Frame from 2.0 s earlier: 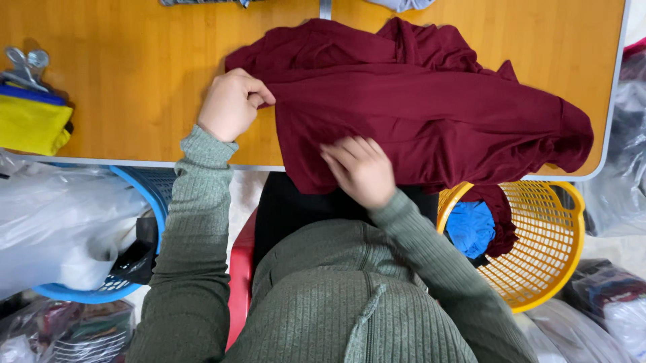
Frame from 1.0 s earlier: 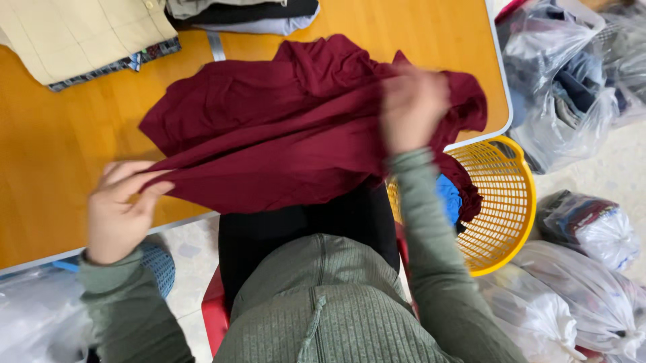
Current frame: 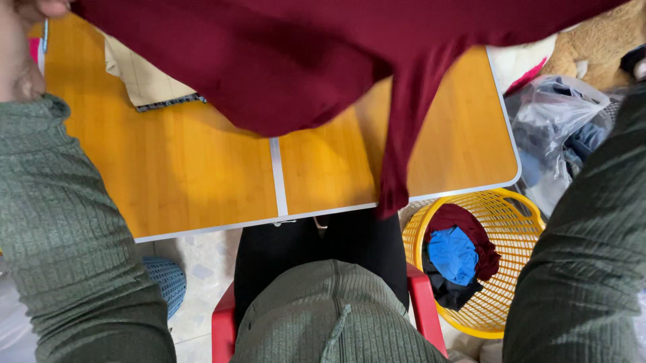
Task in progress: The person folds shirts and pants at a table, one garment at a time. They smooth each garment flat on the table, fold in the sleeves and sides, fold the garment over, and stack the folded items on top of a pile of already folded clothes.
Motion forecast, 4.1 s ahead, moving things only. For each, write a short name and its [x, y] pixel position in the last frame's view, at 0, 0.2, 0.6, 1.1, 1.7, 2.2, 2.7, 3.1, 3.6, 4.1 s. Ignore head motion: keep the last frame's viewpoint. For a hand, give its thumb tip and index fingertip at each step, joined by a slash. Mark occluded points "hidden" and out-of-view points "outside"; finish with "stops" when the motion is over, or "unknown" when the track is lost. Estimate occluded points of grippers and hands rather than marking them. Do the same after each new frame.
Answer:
maroon long-sleeved shirt: [323, 45] [332, 32] [347, 109] [316, 108] [311, 173] [305, 162] [311, 168] [320, 164] [315, 167] [313, 161]
left hand: outside outside/[62, 25] [102, 41]/[95, 20] [71, 180]/[80, 177] [175, 228]/[182, 217] [215, 92]/[218, 85] [293, 110]/[295, 90] [335, 57]/[341, 50] [237, 146]/[229, 132] [328, 186]/[333, 163]

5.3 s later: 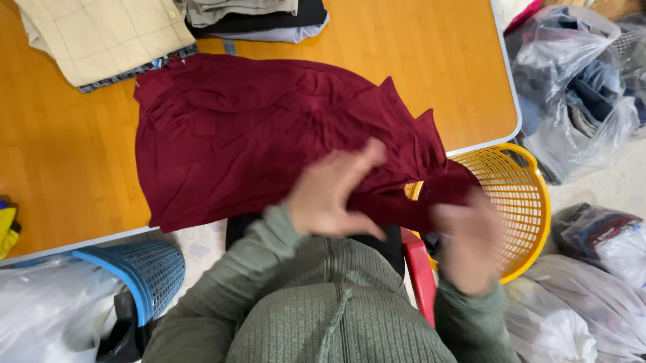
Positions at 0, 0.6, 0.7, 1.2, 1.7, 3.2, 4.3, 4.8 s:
maroon long-sleeved shirt: [288, 136] [278, 126] [279, 125] [256, 117] [233, 130] [246, 132] [102, 9] [102, 9]
left hand: [368, 233]/[368, 155] [204, 101]/[203, 121] [176, 115]/[164, 115] [315, 143]/[310, 123] [272, 143]/[259, 127] [211, 155]/[190, 161] [72, 84]/[23, 76] [383, 201]/[389, 193]
right hand: [444, 215]/[444, 208] [414, 134]/[432, 129] [422, 125]/[441, 121] [402, 95]/[416, 85] [311, 121]/[336, 107] [278, 116]/[303, 109] [187, 73]/[188, 31] [447, 215]/[445, 212]

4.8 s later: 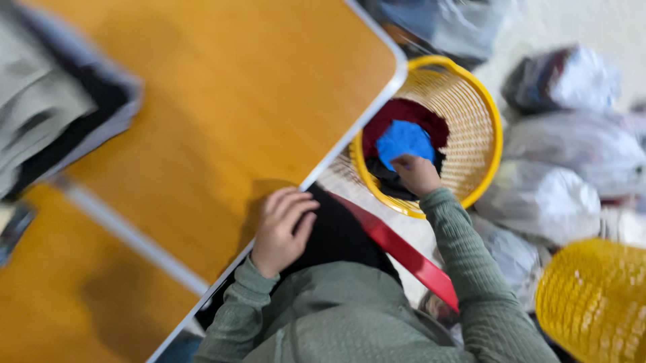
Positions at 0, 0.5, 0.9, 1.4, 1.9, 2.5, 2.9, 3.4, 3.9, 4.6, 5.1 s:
bright blue T-shirt: [404, 143] [404, 143] [430, 141] [303, 160] outside [255, 102] [282, 140] [292, 124] [296, 122] [282, 127] outside
left hand: [311, 216]/[312, 205] [354, 225]/[357, 216] [382, 200]/[384, 162] [283, 133]/[294, 112] outside [177, 254]/[169, 232] [127, 194]/[141, 182] [257, 27]/[223, 3] [245, 18]/outside [223, 121]/[206, 124] outside
right hand: [393, 164]/[392, 162] [390, 176]/[395, 170] [386, 194]/[377, 193] [375, 181]/[374, 170] outside [440, 100]/[431, 91] [467, 136]/[461, 131] [426, 157]/[417, 161] [425, 170]/[427, 173] [283, 66]/[289, 37] outside

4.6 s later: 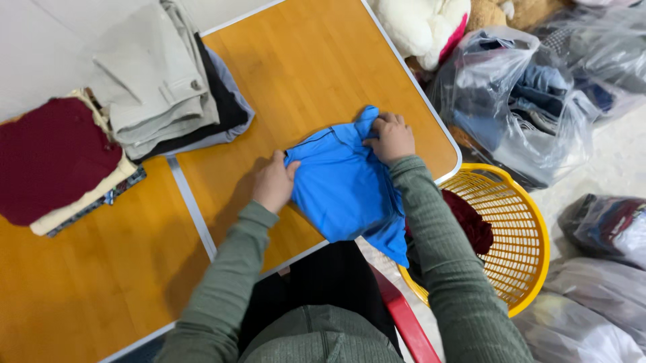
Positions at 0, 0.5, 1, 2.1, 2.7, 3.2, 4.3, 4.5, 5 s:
bright blue T-shirt: [343, 184] [368, 64] [370, 42] [272, 175] [275, 159] [257, 188] [247, 207] [270, 192] [264, 198]
left hand: [302, 164]/[288, 161] outside [219, 80]/[219, 55] [275, 275]/[280, 258] [226, 224]/[182, 233] [165, 256]/[152, 257] [144, 259]/[124, 248] [219, 218]/[185, 208] [184, 226]/[181, 218]
right hand: [362, 139]/[374, 120] outside unknown

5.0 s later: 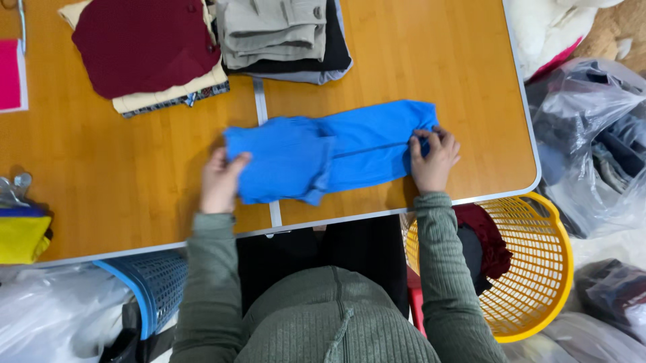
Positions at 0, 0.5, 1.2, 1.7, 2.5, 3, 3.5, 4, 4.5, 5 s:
bright blue T-shirt: [328, 153] [345, 157] [264, 128] [115, 22] hidden hidden hidden hidden [143, 40] [143, 40]
dark charcoal trousers: [470, 257] [470, 257] [470, 257] [470, 257] [470, 257] [457, 267] [497, 249] [373, 216] [363, 99] [324, 106]
left hand: [248, 153]/[244, 144] [352, 140]/[327, 127] [224, 115]/[213, 109] [103, 38]/[54, 19] [421, 256]/[434, 254] [408, 257]/[414, 253] [438, 266]/[454, 252] [363, 177]/[373, 165] [195, 93]/[177, 64] [327, 190]/[315, 169]
right hand: [412, 140]/[417, 135] [432, 141]/[425, 145] [316, 110]/[322, 109] [194, 38]/[205, 2] [514, 268]/[512, 271] [433, 284]/[439, 290] [451, 273]/[449, 262] [436, 258]/[448, 241] [532, 69]/[603, 22] [409, 118]/[410, 91]

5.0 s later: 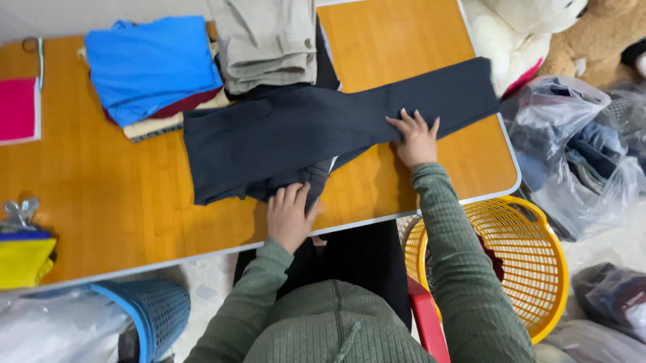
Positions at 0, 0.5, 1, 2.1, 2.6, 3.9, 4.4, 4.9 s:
dark charcoal trousers: [313, 131] [295, 197] [303, 181] [257, 200] [265, 204] [268, 209] [270, 201] [269, 202]
left hand: [319, 208]/[307, 189] [70, 213]/[77, 217] [222, 211]/[189, 198] [188, 242]/[130, 243] [225, 266]/[194, 229] [228, 180]/[208, 153] [213, 180]/[187, 152] [244, 187]/[246, 179]
right hand: [392, 140]/[391, 116] [472, 119]/[476, 109] [420, 175]/[410, 153] [265, 214]/[277, 195] [290, 203]/[281, 191] [440, 187]/[443, 179] [379, 222]/[379, 206] [355, 253]/[360, 238]

